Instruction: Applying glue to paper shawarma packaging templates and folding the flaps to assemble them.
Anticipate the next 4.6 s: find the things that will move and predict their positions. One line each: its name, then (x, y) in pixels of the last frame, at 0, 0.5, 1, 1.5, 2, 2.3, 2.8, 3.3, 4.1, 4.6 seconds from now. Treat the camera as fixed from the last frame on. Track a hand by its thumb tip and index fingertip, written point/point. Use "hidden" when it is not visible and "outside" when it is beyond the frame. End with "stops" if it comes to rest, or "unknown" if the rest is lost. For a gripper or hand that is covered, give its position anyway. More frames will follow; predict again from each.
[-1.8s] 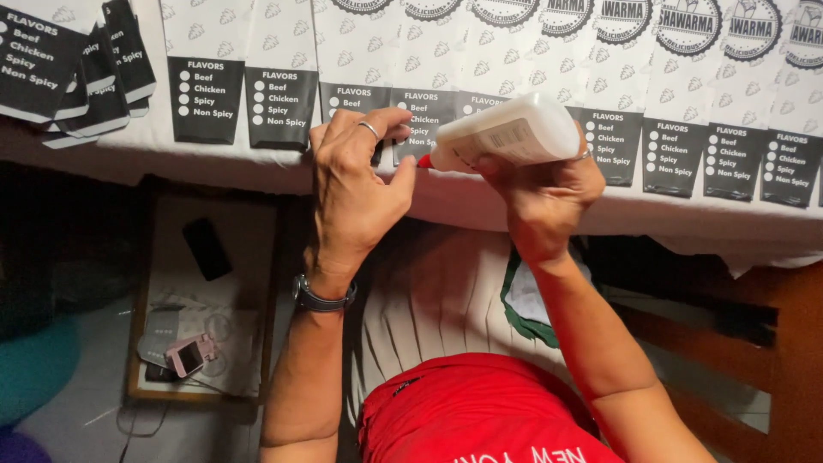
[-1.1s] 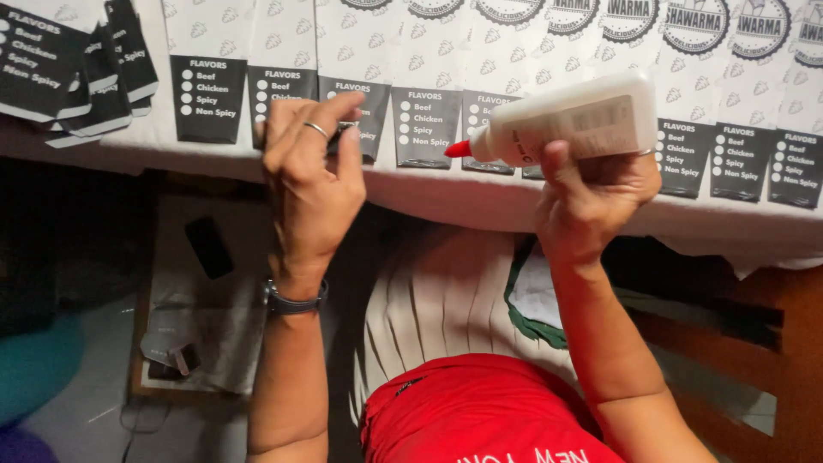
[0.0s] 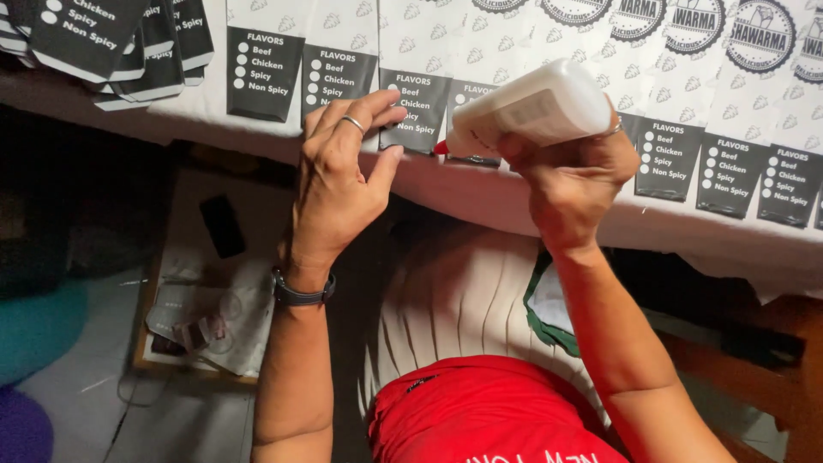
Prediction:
white glue bottle with red tip: (530, 113) (463, 110) (540, 115) (474, 80) (385, 66) (403, 75) (424, 70) (408, 80) (384, 37) (277, 32)
left hand: (395, 147)/(396, 97) (361, 145)/(393, 94) (361, 133)/(399, 92) (316, 114)/(312, 71) (301, 144)/(300, 69) (323, 139)/(290, 63) (321, 112)/(298, 66) (274, 141)/(300, 62) (235, 105)/(209, 44) (225, 130)/(204, 59)
right hand: (506, 139)/(542, 125) (446, 142)/(487, 118) (528, 136)/(552, 144) (451, 113)/(488, 101) (358, 101)/(390, 73) (370, 110)/(402, 76) (389, 108)/(426, 67) (375, 119)/(408, 77) (342, 76)/(373, 48) (239, 73)/(266, 46)

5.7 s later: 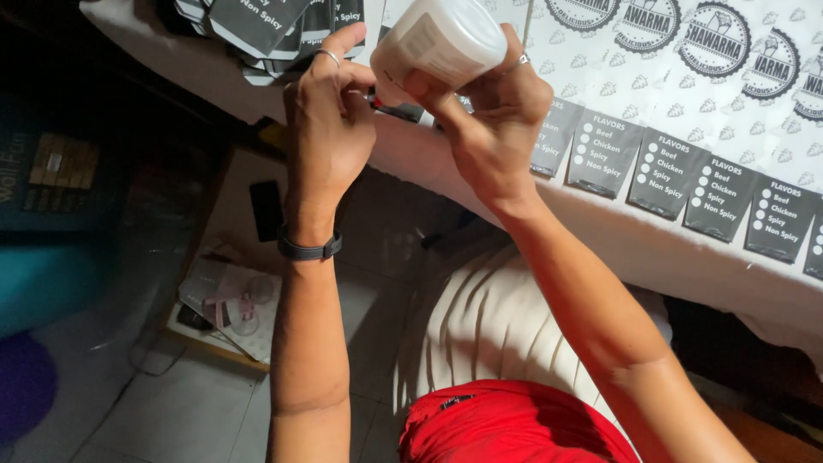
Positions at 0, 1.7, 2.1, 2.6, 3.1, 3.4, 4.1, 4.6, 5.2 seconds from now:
white glue bottle with red tip: (435, 49) hidden hidden outside stops
left hand: (341, 102)/(372, 85) (617, 268)/(634, 241) (669, 340)/(659, 314) (627, 335)/(620, 323) (624, 325)/(640, 330) outside outside outside outside

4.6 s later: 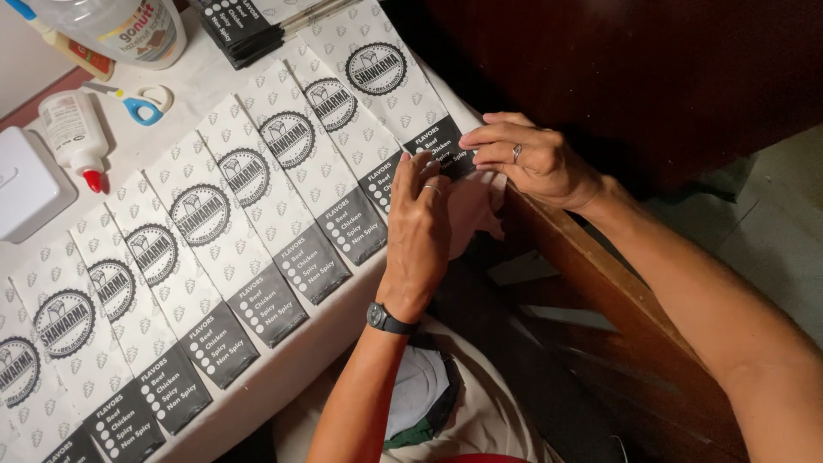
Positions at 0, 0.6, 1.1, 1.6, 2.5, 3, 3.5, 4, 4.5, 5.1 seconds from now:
black and white shawarma paper sleeve: (392, 90) (393, 90) (393, 92) (391, 92) (388, 102) (388, 115) stops
left hand: (451, 185)/(444, 187) (441, 179)/(433, 181) (437, 173)/(433, 165) (431, 176)/(430, 165) (451, 199)/(444, 177) (415, 227)/(395, 206) (419, 223)/(409, 227) (410, 212)/(399, 214) (388, 225)/(389, 211) (394, 226)/(387, 207)
right hand: (473, 165)/(472, 163) (469, 156)/(480, 153) (462, 151)/(473, 133) (461, 150)/(472, 131) (484, 139)/(465, 133) (424, 209)/(410, 194) (431, 205)/(428, 202) (422, 197)/(437, 195) (419, 182)/(424, 176) (415, 177)/(426, 177)

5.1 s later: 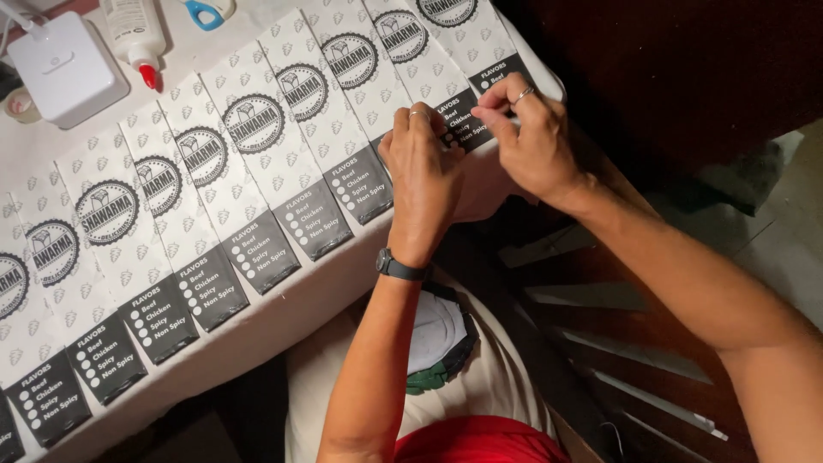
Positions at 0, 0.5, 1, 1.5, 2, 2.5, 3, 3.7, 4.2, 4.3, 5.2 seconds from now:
black and white shawarma paper sleeve: (364, 84) (364, 84) (364, 84) (364, 81) (367, 82) (369, 88) (369, 89) (368, 93) (363, 95) (362, 106) (362, 106)
left hand: (444, 157)/(442, 134) (473, 135)/(449, 125) (442, 159)/(452, 137) (422, 182)/(408, 160) (423, 186)/(416, 178) (421, 178)/(412, 186) (406, 182)/(396, 174) (405, 181)/(398, 165) (408, 189)/(406, 167) (407, 194)/(410, 168) (374, 220)/(367, 223)
right hand: (475, 107)/(487, 108) (481, 111)/(488, 104) (478, 115)/(485, 103) (435, 161)/(424, 141) (439, 171)/(437, 162) (437, 163)/(444, 166) (424, 157)/(437, 136) (433, 144)/(439, 139) (441, 148)/(439, 147) (443, 145)/(435, 145) (392, 204)/(396, 203)

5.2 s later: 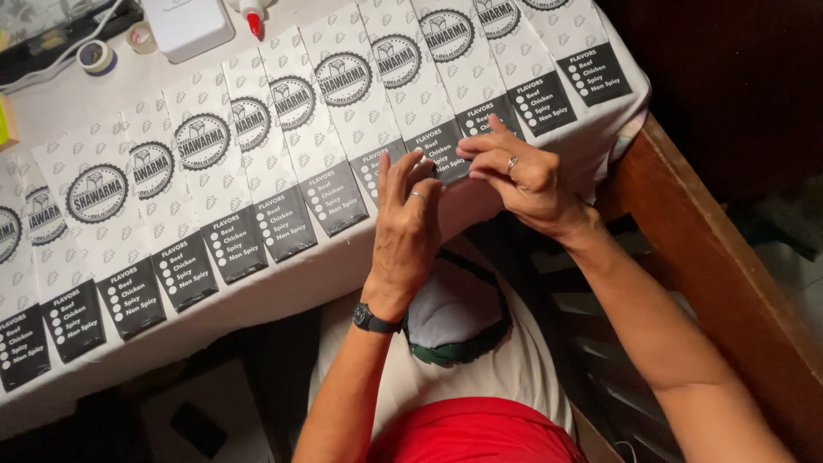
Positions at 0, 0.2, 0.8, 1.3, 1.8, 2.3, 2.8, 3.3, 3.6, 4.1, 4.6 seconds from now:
black and white shawarma paper sleeve: (405, 85) (405, 86) (403, 89) (403, 87) (401, 90) (400, 109) stops
black and white shawarma paper sleeve: (354, 104) (354, 104) (354, 104) (354, 104) (354, 104) (351, 108) (352, 109) (351, 115) (348, 116) (343, 119) (332, 145)
left hand: (443, 184)/(435, 187) (439, 177)/(429, 185) (415, 187)/(416, 171) (439, 180)/(424, 164) (429, 193)/(435, 162) (388, 212)/(378, 195) (386, 202)/(380, 209) (374, 207)/(366, 197) (372, 210)/(369, 191) (389, 199)/(371, 185) (381, 221)/(383, 202)
right hand: (464, 170)/(468, 170) (460, 160)/(474, 169) (459, 150)/(466, 143) (461, 144)/(468, 148) (471, 146)/(463, 148) (409, 205)/(402, 193) (408, 192)/(416, 195) (402, 186)/(413, 171) (417, 181)/(414, 179) (406, 181)/(411, 176) (417, 173)/(401, 177)

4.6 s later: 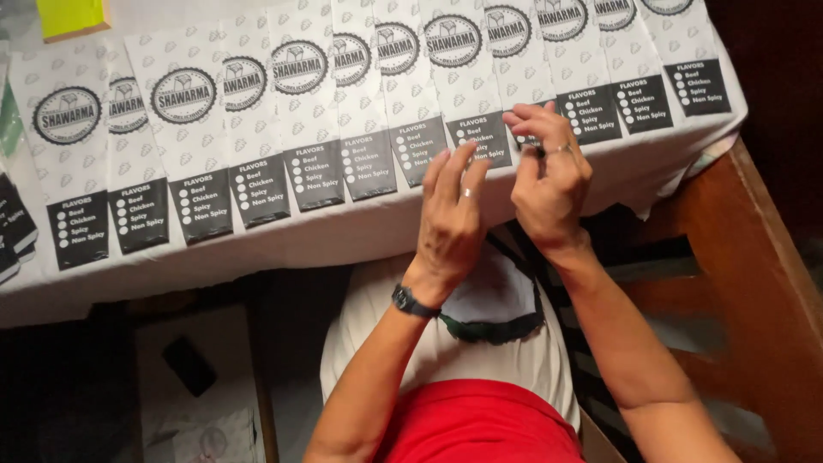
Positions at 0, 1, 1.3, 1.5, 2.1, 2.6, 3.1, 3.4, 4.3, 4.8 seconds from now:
black and white shawarma paper sleeve: (404, 76) (408, 83) (410, 96) (409, 97) (404, 96) (390, 85) (380, 89) stops
left hand: (469, 177)/(479, 157) (423, 177)/(412, 181) (412, 176)/(399, 173) (408, 176)/(399, 170) (401, 175)/(406, 161) (409, 183)/(414, 161) (364, 200)/(354, 179) (370, 199)/(364, 187) (370, 176)/(349, 180) (344, 179)/(350, 178)
right hand: (521, 135)/(508, 134) (443, 166)/(453, 172) (451, 165)/(463, 163) (433, 163)/(448, 150) (463, 156)/(449, 151) (450, 151)/(437, 153) (380, 195)/(374, 173) (396, 192)/(396, 182) (398, 176)/(405, 176) (400, 170)/(400, 175)

